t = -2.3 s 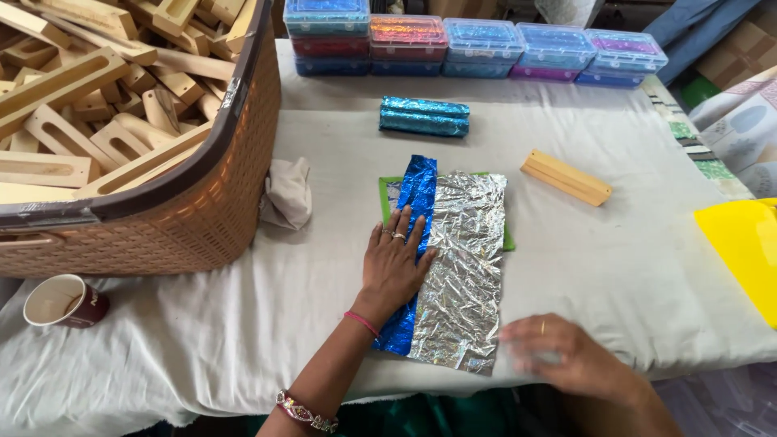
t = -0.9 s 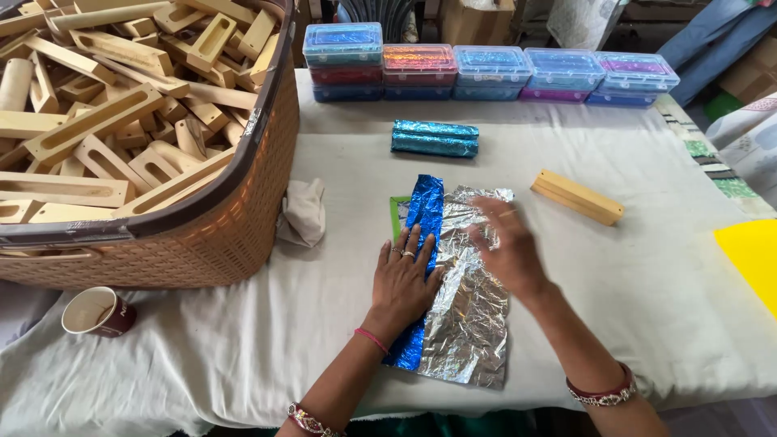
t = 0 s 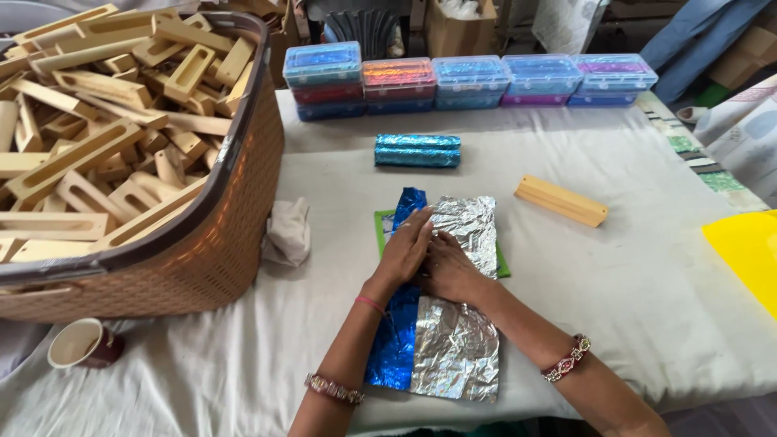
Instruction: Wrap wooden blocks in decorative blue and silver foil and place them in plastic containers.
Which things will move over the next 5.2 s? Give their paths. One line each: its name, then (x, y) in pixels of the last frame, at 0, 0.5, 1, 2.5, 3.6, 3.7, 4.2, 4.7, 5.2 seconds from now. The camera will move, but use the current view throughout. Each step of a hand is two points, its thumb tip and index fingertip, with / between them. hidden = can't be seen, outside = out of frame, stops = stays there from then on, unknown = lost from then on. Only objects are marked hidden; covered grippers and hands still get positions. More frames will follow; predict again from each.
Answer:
wooden block: (561, 202) (553, 192) (557, 194) (444, 210) (445, 218) stops
left hand: (428, 224)/(429, 209) (439, 240)/(432, 219) (440, 242)/(433, 222) (435, 239)/(429, 228) (396, 199)/(388, 193) (399, 197)/(388, 193) (401, 196)/(392, 191) (405, 194)/(395, 190) (405, 198)/(401, 198)
right hand: (413, 278)/(408, 247) (535, 202)/(542, 177) (566, 209)/(571, 188) (457, 227)/(454, 200) (457, 233)/(452, 206) (456, 233)/(452, 207) (497, 201)/(502, 192) (490, 205)/(490, 205) (486, 211)/(485, 197)

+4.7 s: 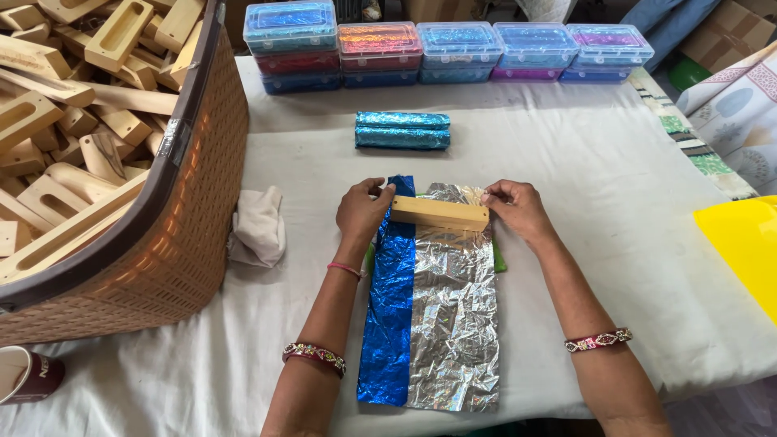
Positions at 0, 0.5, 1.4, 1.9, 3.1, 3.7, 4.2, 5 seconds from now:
wooden block: (439, 214) (439, 212) (442, 223) (435, 236) (441, 248) (437, 244) (436, 244) hidden
blue and silver foil sheet: (432, 294) (431, 293) (430, 303) (429, 308) (430, 309) (432, 307) (436, 308) (448, 300)
left hand: (392, 186)/(380, 180) (391, 190)/(387, 190) (398, 211)/(399, 205) (392, 242)/(397, 239) (405, 240)/(406, 214) (403, 242)/(392, 204) (397, 240)/(392, 201) (400, 242)/(388, 216)
right hand: (483, 198)/(483, 197) (479, 205)/(477, 189) (479, 224)/(481, 217) (481, 253)/(481, 244) (475, 235)/(491, 225) (476, 254)/(475, 222) (478, 252)/(480, 223) (470, 238)/(474, 212)

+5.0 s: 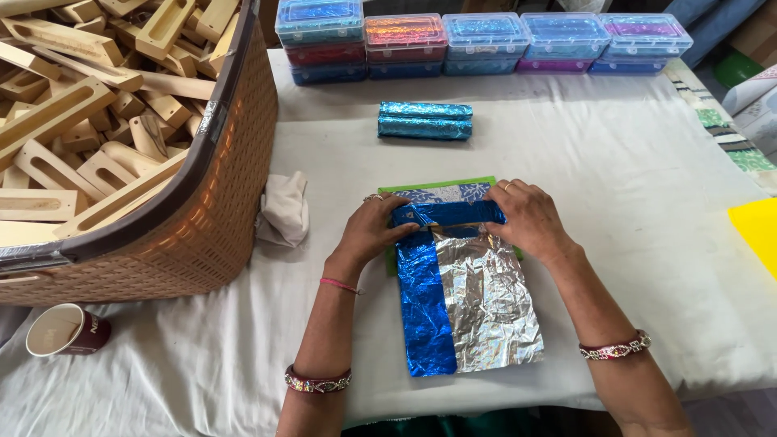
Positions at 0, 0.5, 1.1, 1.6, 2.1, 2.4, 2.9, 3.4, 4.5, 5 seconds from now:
blue and silver foil sheet: (461, 285) (458, 283) (452, 277) (449, 276) (450, 278) (451, 279) (448, 280) (449, 281) (448, 266) (439, 256)
left hand: (416, 228)/(406, 203) (414, 226)/(405, 202) (409, 231)/(405, 200) (403, 231)/(404, 192) (423, 228)/(413, 203) (422, 231)/(414, 205) (389, 241)/(403, 198) (408, 231)/(402, 209) (405, 231)/(399, 206) (401, 233)/(396, 195)
right hand: (486, 227)/(490, 201) (486, 235)/(488, 200) (480, 233)/(481, 201) (478, 235)/(482, 203) (484, 217)/(481, 198) (484, 226)/(483, 208) (482, 241)/(480, 214) (481, 247)/(483, 218) (473, 225)/(472, 200) (467, 237)/(469, 207)

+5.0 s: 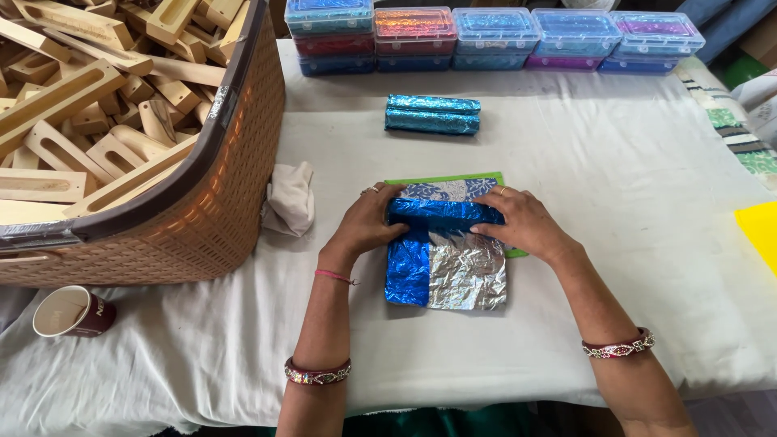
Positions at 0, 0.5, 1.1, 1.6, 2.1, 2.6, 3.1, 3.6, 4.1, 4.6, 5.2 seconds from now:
blue and silver foil sheet: (446, 251) (448, 244) (444, 238) (446, 232) (448, 229) (448, 227) (447, 226) (449, 228) (447, 225) (445, 215) (446, 213)
left hand: (408, 227)/(404, 189) (412, 214)/(402, 196) (408, 222)/(401, 194) (413, 216)/(399, 198) (414, 226)/(401, 203) stops

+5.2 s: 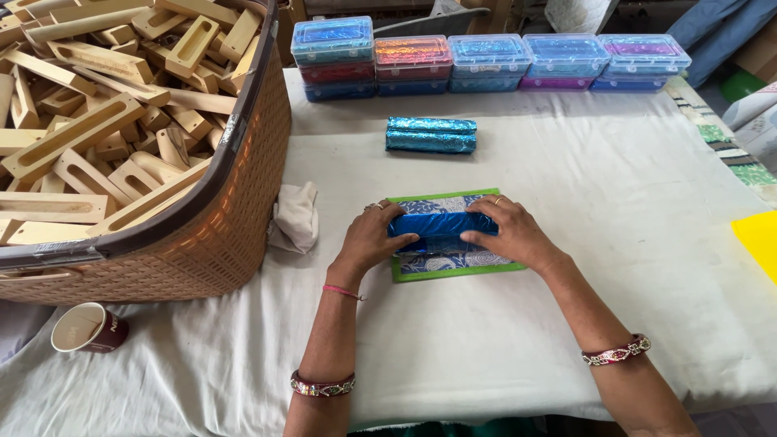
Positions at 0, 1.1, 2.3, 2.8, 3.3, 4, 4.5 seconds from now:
left hand: (417, 240)/(405, 218) (413, 252)/(406, 224) (449, 231)/(432, 192) (448, 234)/(432, 199) (447, 234)/(429, 204) (423, 213)/(409, 198) (375, 190)/(383, 186)
right hand: (463, 238)/(468, 212) (465, 252)/(467, 224) (442, 259)/(442, 213) (460, 246)/(467, 204) (453, 244)/(452, 206) (451, 259)/(450, 213) (459, 240)/(462, 205)

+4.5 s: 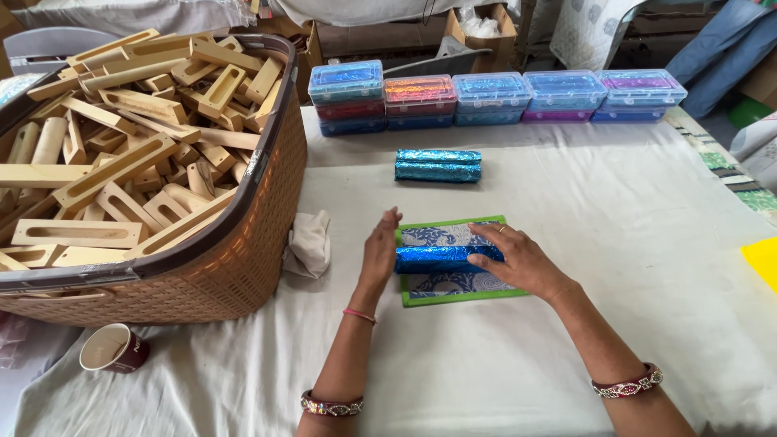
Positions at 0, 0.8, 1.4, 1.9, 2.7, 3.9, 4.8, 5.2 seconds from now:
blue and silver foil sheet: (449, 257) (450, 258) (444, 200) (434, 184) (432, 178) stops
green-edged blue paisley mat: (459, 260) (459, 260) (462, 262) (458, 262) (462, 257) (451, 252) (446, 250) (455, 255)
left hand: (388, 215)/(395, 211) (376, 214)/(397, 222) (384, 216)/(397, 221) (387, 217)/(398, 222) (389, 216)/(395, 221) (413, 245)/(406, 240) (413, 253)/(404, 244) (402, 233)/(402, 236)
right hand: (469, 262)/(473, 228) (470, 272)/(462, 242) (467, 216)/(463, 189) (455, 196)/(456, 176) (482, 227)/(490, 202) (508, 222)/(516, 205) (518, 232)/(523, 220) (510, 258)/(512, 239)

